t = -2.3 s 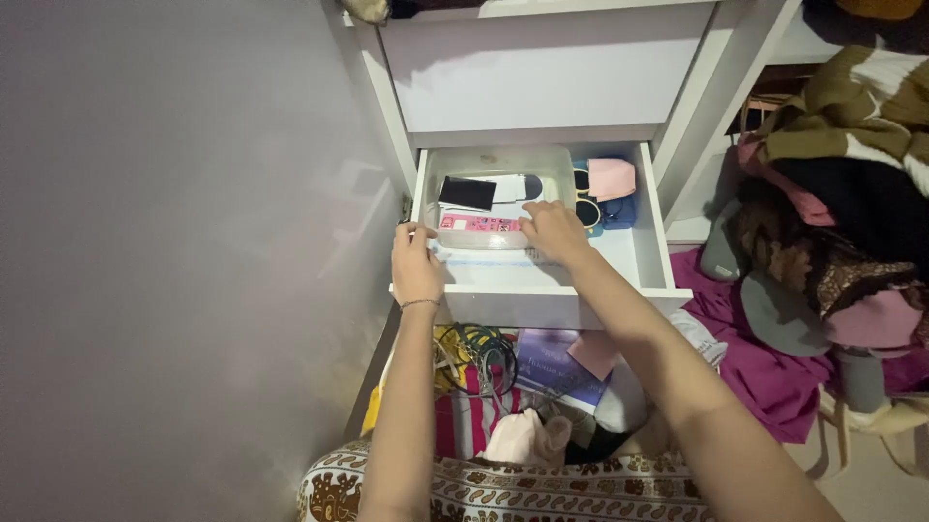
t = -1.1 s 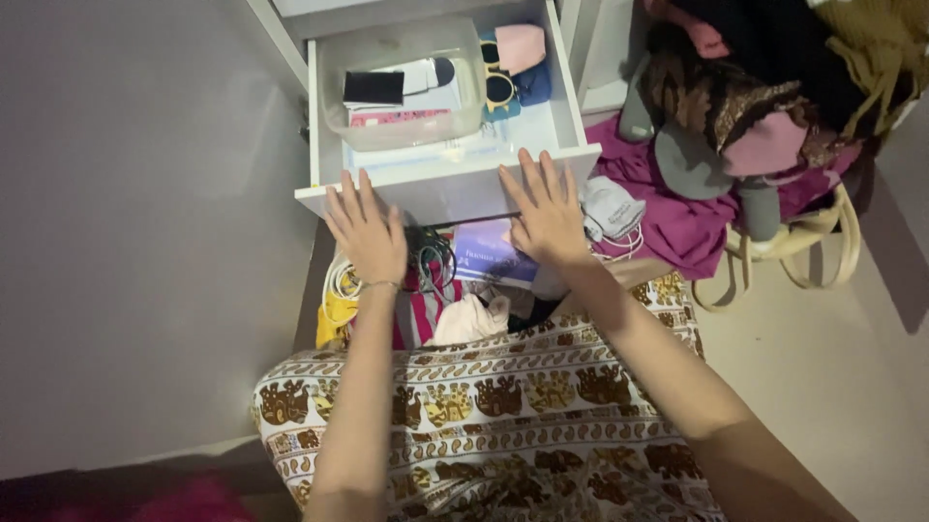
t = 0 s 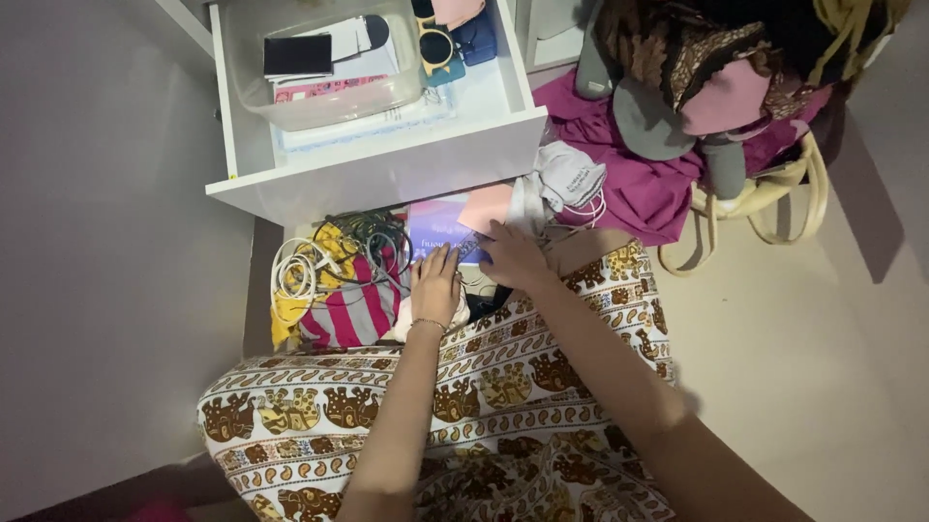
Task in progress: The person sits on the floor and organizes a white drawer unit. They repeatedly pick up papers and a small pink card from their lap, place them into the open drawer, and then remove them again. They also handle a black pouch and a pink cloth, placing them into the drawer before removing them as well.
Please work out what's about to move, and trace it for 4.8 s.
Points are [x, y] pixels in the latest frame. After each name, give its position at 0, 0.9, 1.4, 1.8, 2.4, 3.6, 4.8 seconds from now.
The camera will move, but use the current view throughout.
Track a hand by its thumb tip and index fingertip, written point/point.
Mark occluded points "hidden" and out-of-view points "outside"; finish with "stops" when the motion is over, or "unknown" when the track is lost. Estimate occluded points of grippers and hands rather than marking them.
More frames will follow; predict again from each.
clear stencil ruler: [467, 248] [467, 248] [458, 259] [446, 257] [433, 238] [385, 175] [349, 83]
left hand: [459, 277]/[458, 250] [437, 263]/[424, 242] [433, 263]/[411, 239] [450, 271]/[418, 242] [418, 267]/[403, 246] [275, 224]/[237, 196] [299, 137]/[272, 115]
right hand: [477, 263]/[481, 246] [479, 274]/[469, 248] [480, 284]/[456, 252] [475, 283]/[453, 251] [471, 281]/[457, 252] [479, 171]/[468, 151] [402, 60]/[394, 51]

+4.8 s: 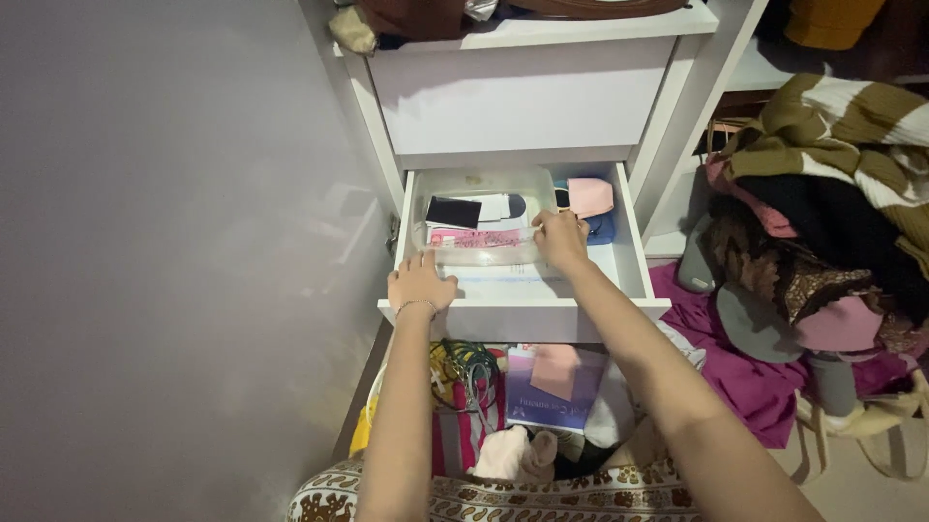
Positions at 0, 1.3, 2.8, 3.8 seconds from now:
left hand: [453, 276]/[432, 254] [450, 275]/[432, 256] [472, 400]/[456, 352] [516, 410]/[514, 393]
right hand: [540, 234]/[534, 226] [519, 245]/[521, 237] [571, 377]/[569, 344] [555, 427]/[538, 400]

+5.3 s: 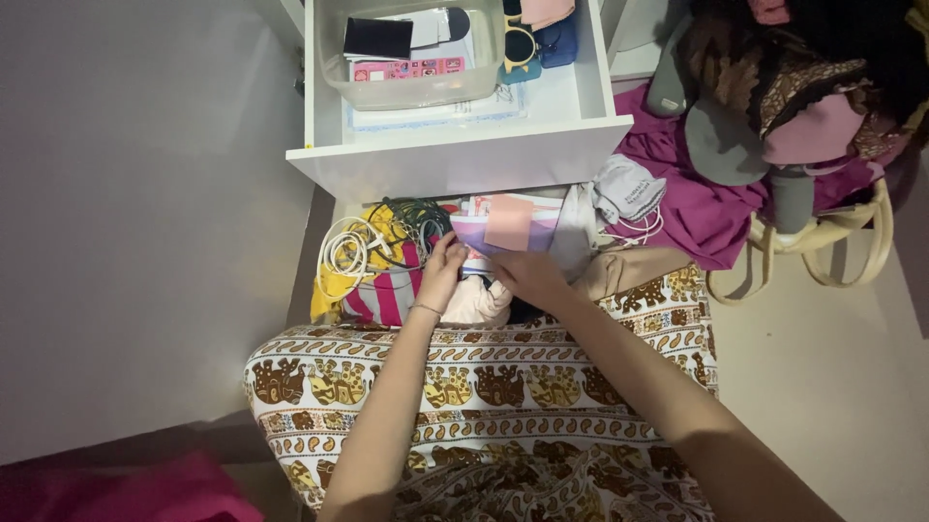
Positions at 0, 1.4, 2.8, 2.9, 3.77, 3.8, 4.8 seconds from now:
white paper with red printed border: [476, 258] [443, 247] [430, 232] [437, 231] [437, 15] [432, 13] [401, 23]
left hand: [464, 249]/[453, 232] [398, 266]/[391, 255] [313, 241]/[316, 229] [321, 231]/[331, 217] [366, 69]/[359, 49] [366, 65]/[358, 44] [376, 97]/[358, 61]
right hand: [493, 269]/[491, 267] [493, 268]/[492, 243] [574, 182]/[515, 201] [567, 198]/[522, 190] [519, 51]/[537, 5] [512, 47]/[535, 3] [476, 48]/[474, 22]

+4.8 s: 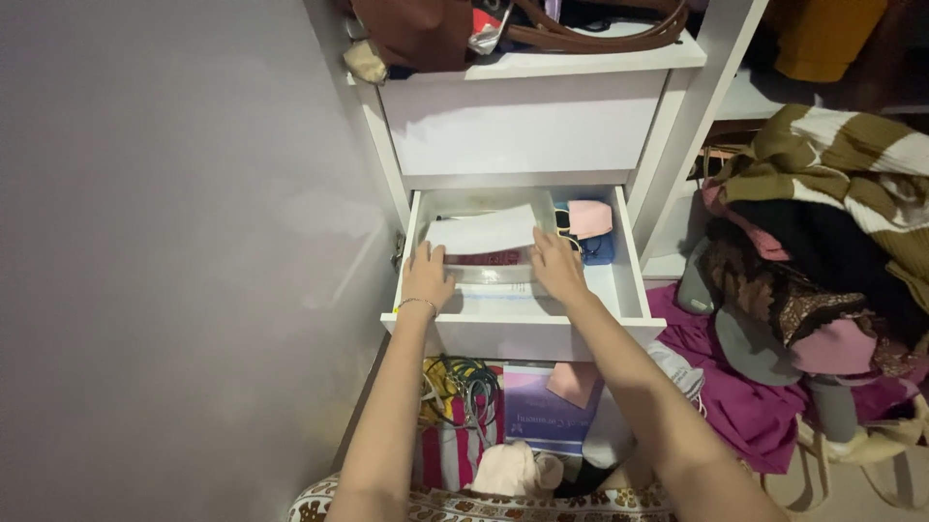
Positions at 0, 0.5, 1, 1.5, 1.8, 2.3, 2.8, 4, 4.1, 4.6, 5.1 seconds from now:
left hand: [452, 275]/[443, 248] [453, 281]/[446, 255] [456, 284]/[451, 263] [453, 276]/[452, 260] [451, 273]/[451, 260] [448, 269]/[452, 263] [455, 282]/[454, 270] [507, 388]/[482, 354] [518, 408]/[502, 371] [524, 429]/[515, 397] [517, 420]/[515, 395]
right hand: [534, 250]/[534, 232] [526, 266]/[537, 242] [524, 267]/[534, 249] [525, 271]/[531, 252] [525, 271]/[526, 256] [525, 261]/[527, 252] [516, 303]/[510, 279] [565, 427]/[559, 397] [566, 435]/[558, 408] [558, 449]/[546, 411] [560, 444]/[545, 409]

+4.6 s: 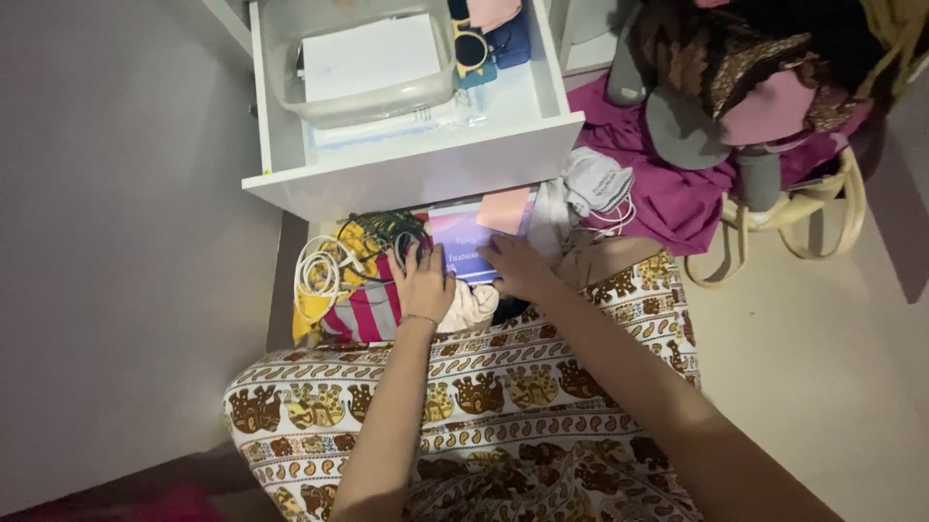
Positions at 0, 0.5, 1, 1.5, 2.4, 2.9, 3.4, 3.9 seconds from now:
purple Master of Ceremony card: [473, 244] [474, 242] [472, 237] [460, 243] [421, 278] [373, 283] [372, 234] [362, 41]
left hand: [453, 274]/[440, 246] [445, 267]/[439, 243] [444, 257]/[438, 242] [434, 254]/[432, 238] [394, 286]/[378, 251] [327, 314]/[302, 268] [303, 269]/[273, 220] [307, 175]/[290, 135]
right hand: [496, 283]/[479, 250] [493, 279]/[474, 250] [490, 275]/[485, 260] [473, 271]/[469, 262] [450, 295]/[442, 284] [466, 259]/[465, 215] [484, 224]/[476, 173] [492, 89]/[482, 39]

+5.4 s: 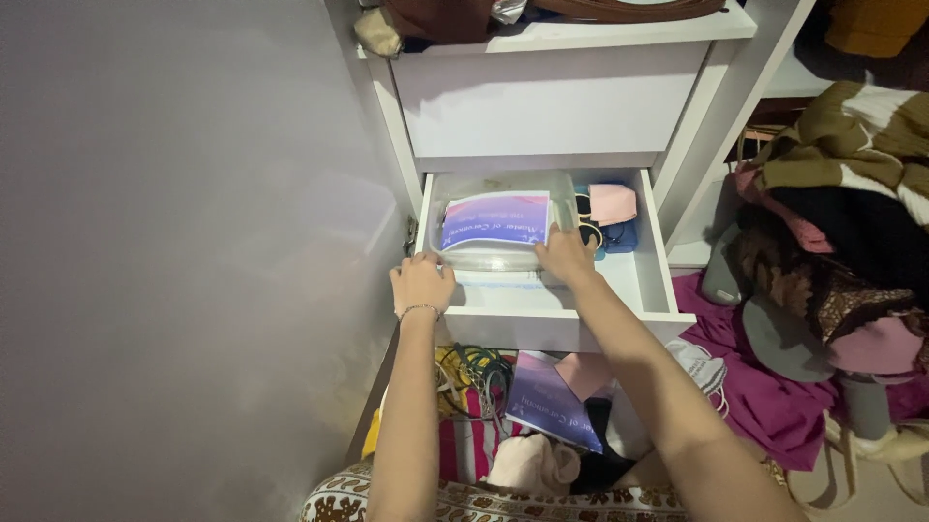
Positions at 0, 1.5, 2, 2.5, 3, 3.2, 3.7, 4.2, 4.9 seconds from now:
left hand: [444, 267]/[442, 266] [446, 271]/[443, 270] [445, 271]/[442, 272] [444, 271]/[442, 272] [440, 264]/[442, 271] [440, 261]/[441, 270] [455, 294]/[455, 287] [505, 407]/[503, 370] [523, 422]/[523, 395]
right hand: [538, 244]/[556, 227] [536, 243]/[540, 242] [526, 236]/[547, 230] [518, 247]/[542, 240] [521, 241]/[523, 222] [522, 292]/[518, 263] [539, 328]/[540, 294] [586, 422]/[579, 403] [561, 452]/[557, 423]

